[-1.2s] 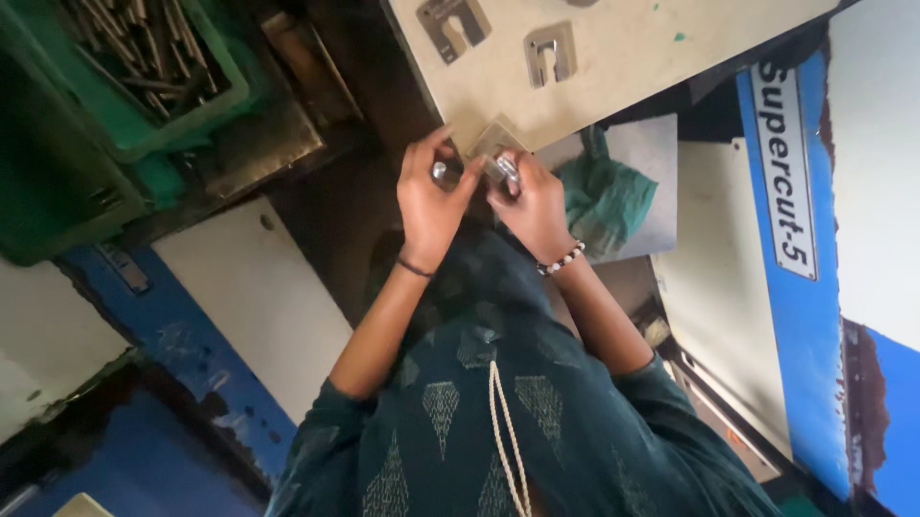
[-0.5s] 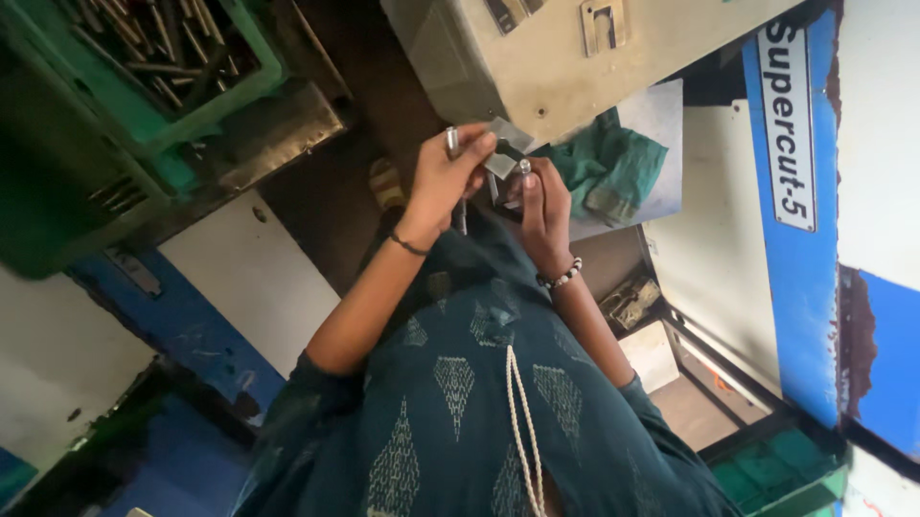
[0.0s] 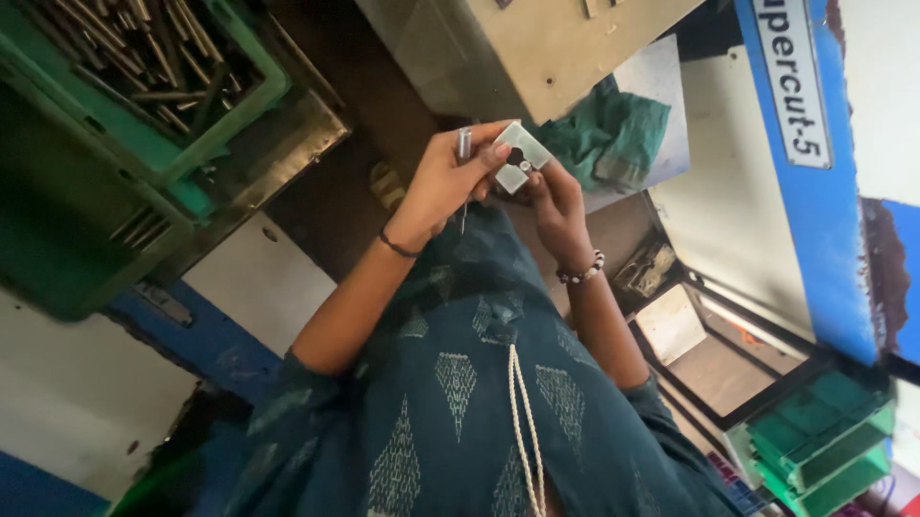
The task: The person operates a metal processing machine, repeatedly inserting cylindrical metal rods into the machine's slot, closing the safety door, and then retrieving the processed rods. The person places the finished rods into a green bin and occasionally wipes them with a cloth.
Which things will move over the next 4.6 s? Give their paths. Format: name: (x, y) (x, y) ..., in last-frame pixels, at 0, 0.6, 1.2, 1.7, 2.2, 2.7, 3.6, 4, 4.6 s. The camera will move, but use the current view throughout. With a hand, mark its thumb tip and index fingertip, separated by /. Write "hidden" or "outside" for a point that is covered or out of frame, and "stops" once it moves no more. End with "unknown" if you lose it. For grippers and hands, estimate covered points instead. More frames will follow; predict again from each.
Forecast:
square slotted metal gauge: (519, 155) (508, 132) (548, 54) hidden hidden hidden hidden hidden hidden
shiny metal rod: (464, 172) (460, 159) (499, 181) (644, 357) (733, 436) (797, 426) (759, 425) (756, 413) (762, 419)
shiny metal rod: (528, 169) (567, 211) (598, 258) (667, 391) (722, 458) (803, 438) (763, 420) (753, 409) (765, 417)
left hand: (506, 147)/(519, 128) (503, 118)/(500, 92) (547, 151)/(551, 131) (688, 342)/(687, 341) (765, 427)/(750, 435) (824, 425)/(802, 425) (871, 403)/(861, 401) (872, 407)/(862, 404) (872, 398)/(866, 396)
right hand: (530, 174)/(517, 156) (543, 198)/(544, 220) (585, 270)/(589, 247) (661, 397)/(657, 390) (708, 453)/(715, 448) (796, 432)/(797, 424) (763, 418)/(760, 417) (759, 407)/(749, 400) (770, 403)/(759, 407)

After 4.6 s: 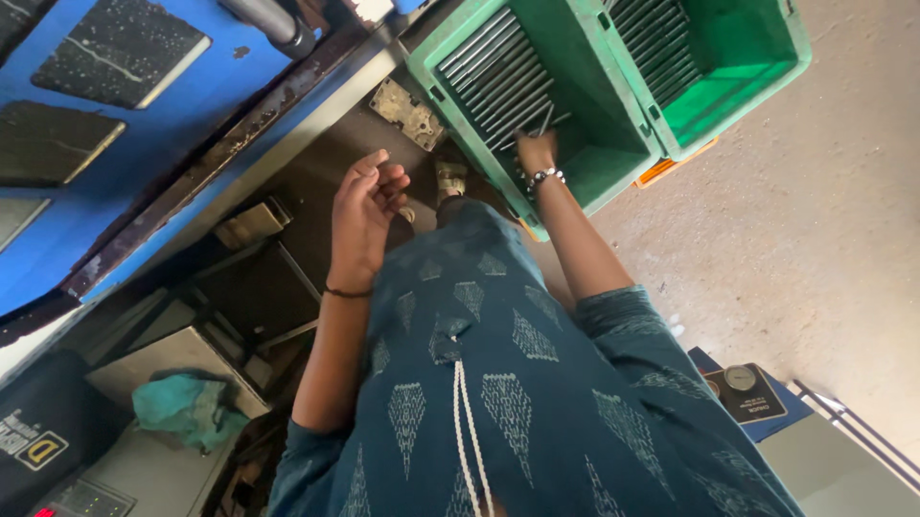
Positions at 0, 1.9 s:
shiny metal rod: (543, 126) (500, 107)
left hand: (370, 175)/(382, 156) outside
right hand: (510, 118)/(524, 124) (501, 139)/(511, 107)

